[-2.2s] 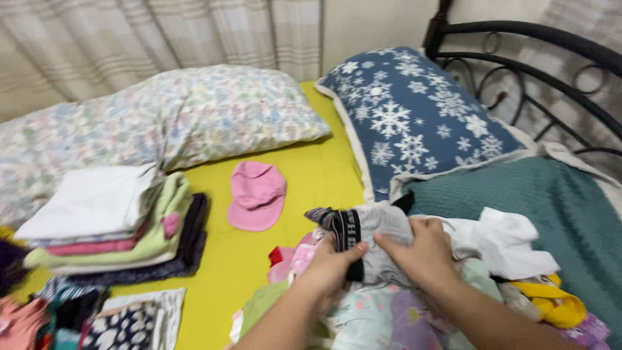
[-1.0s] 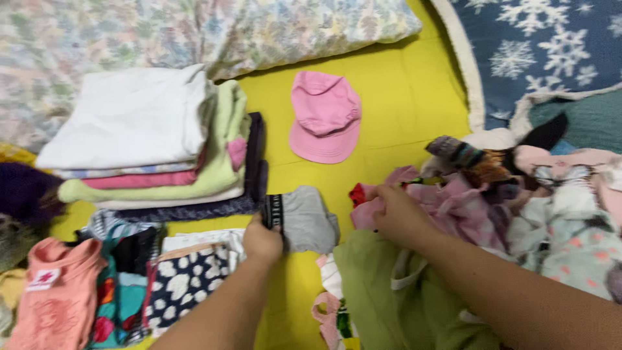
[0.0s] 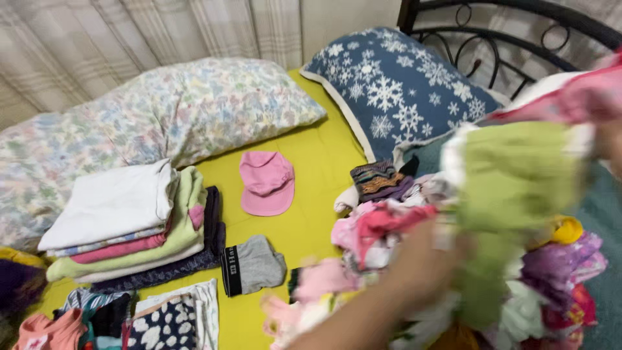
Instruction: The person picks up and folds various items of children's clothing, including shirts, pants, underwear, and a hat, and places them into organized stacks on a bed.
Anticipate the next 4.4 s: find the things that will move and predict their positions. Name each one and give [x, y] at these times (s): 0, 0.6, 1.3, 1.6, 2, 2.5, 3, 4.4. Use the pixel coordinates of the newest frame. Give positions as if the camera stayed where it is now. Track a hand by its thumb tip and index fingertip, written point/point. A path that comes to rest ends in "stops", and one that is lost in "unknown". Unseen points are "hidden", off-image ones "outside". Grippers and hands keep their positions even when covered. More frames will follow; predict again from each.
white and pink floral tank top: [389, 228] [389, 228] [375, 257] [368, 268] outside [241, 284] [390, 203] [473, 260]
olive green garment: [505, 199] outside stops
pink and red garment: [569, 97] [594, 214] stops
left hand: [459, 250]/[446, 239] [465, 306]/[453, 278] [348, 252]/[351, 255] [371, 209]/[364, 206] [332, 242]/[336, 228] [109, 233]/[135, 219] [292, 102]/[296, 119] [418, 250]/[389, 253]
right hand: [503, 156]/[530, 140] [483, 258]/[498, 219] [441, 325]/[417, 270] [401, 223]/[387, 177] [369, 300]/[315, 256] [316, 236]/[307, 212] [496, 171]/[468, 146] [520, 272]/[525, 245]

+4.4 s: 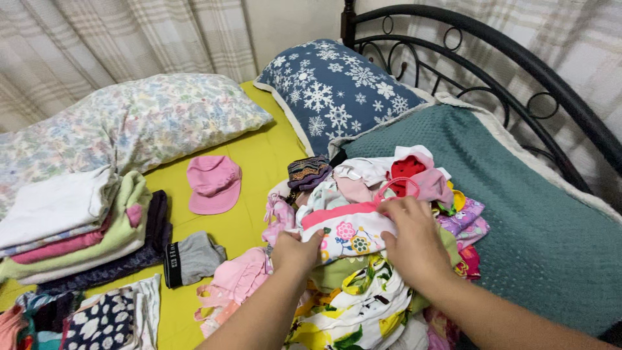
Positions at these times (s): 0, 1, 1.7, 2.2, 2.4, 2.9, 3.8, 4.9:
white and pink floral tank top: [348, 231] [393, 218] [366, 184] [171, 286] [86, 328] outside outside outside
left hand: [320, 232]/[298, 237] [366, 222]/[372, 215] [343, 220]/[367, 193] [141, 290]/[172, 280] [61, 334]/[79, 315] outside outside [160, 284]/[163, 241]
right hand: [380, 236]/[382, 213] [400, 208]/[401, 213] [372, 162]/[355, 197] [191, 254]/[187, 259] [119, 299]/[117, 303] outside/[19, 343] outside [258, 255]/[265, 240]

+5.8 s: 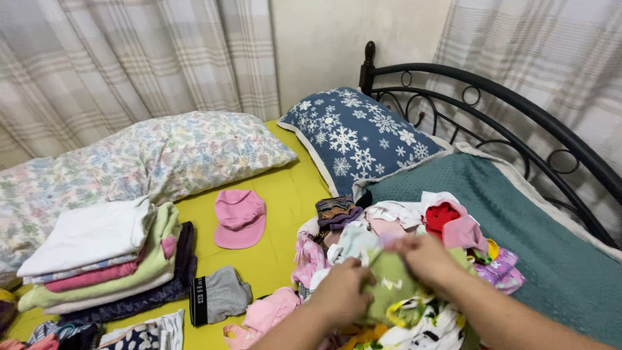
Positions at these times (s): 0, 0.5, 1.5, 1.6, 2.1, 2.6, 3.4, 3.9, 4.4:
lilac ice-cream print top: [391, 238] [348, 159] [176, 322] [154, 348] [65, 331] outside outside outside outside
left hand: [369, 304]/[372, 286] [309, 189]/[340, 206] outside/[136, 327] outside outside outside/[1, 349] outside/[14, 338] [193, 279]/[193, 238] [333, 249]/[322, 214]
right hand: [393, 250]/[386, 253] [350, 131]/[331, 119] [131, 321]/[129, 327] outside outside/[13, 337] outside outside/[101, 332] [255, 292]/[268, 263] [395, 260]/[393, 242]

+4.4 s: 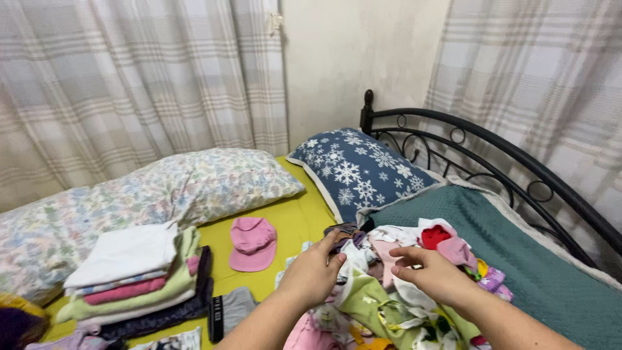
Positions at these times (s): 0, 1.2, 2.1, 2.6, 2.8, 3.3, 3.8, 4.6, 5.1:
light pink butterfly T-shirt: [389, 258] [390, 214] [299, 233] [191, 342] outside [124, 331] outside [53, 314] [53, 314]
left hand: [342, 257]/[332, 230] [386, 237]/[377, 207] [258, 182]/[255, 141] [135, 246]/[158, 201] [105, 274]/[146, 238] outside/[19, 229] [64, 328]/[90, 230] outside outside
right hand: [391, 269]/[390, 256] [402, 194]/[393, 197] [269, 123]/[259, 145] [183, 237]/[182, 230] [158, 259]/[169, 250] [200, 266]/[206, 267] [33, 262]/[60, 263] [92, 200]/[123, 214] [74, 220]/[119, 217]

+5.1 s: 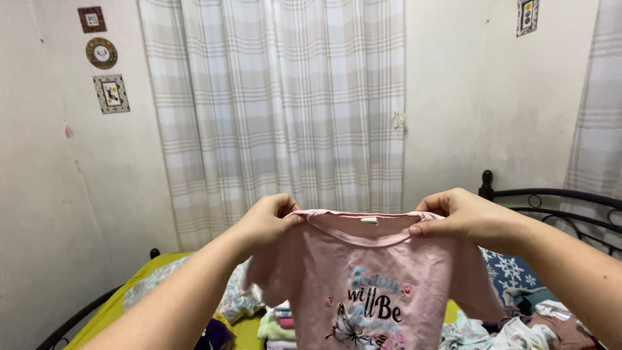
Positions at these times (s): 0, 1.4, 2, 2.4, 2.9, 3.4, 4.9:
light pink butterfly T-shirt: [369, 287] [399, 273] [594, 243] [571, 237] [611, 313] [600, 314] [561, 332]
left hand: [304, 218]/[298, 220] [331, 208]/[328, 205] [504, 182]/[496, 181] [495, 230]/[493, 229] outside/[572, 310] [551, 318]/[550, 322] [501, 344]/outside
right hand: [406, 230]/[413, 234] [464, 205]/[465, 213] outside outside [569, 339]/[572, 336] outside/[584, 319] [615, 317]/[607, 322]

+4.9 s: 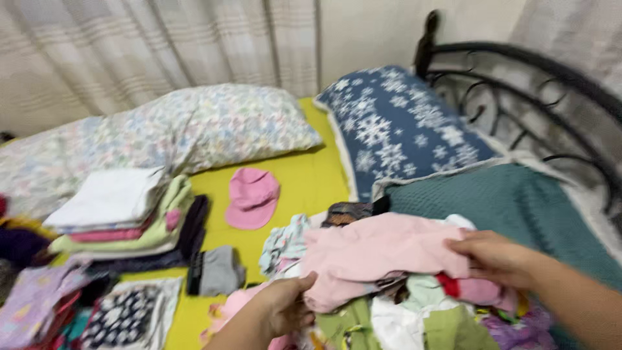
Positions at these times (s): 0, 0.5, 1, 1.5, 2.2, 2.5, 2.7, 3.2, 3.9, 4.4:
light pink butterfly T-shirt: [384, 255] [393, 269] [395, 283] [396, 282] [391, 288] [398, 281] [398, 280] [394, 277] [400, 288] [371, 299]
left hand: [313, 270]/[322, 281] [319, 311]/[324, 317] outside/[324, 349] [329, 285]/[324, 281] [316, 286]/[324, 285] [321, 261]/[312, 260] [317, 257]/[302, 263] [302, 239]/[300, 236] [324, 314]/[320, 281] [306, 270]/[341, 282]
right hand: [447, 241]/[441, 242] [461, 260]/[462, 268] [471, 281]/[464, 259] [370, 296]/[370, 274] [396, 272]/[379, 264] [411, 235]/[409, 220] [411, 227]/[415, 220] [429, 209]/[421, 191] [446, 258]/[467, 245] [377, 254]/[383, 229]

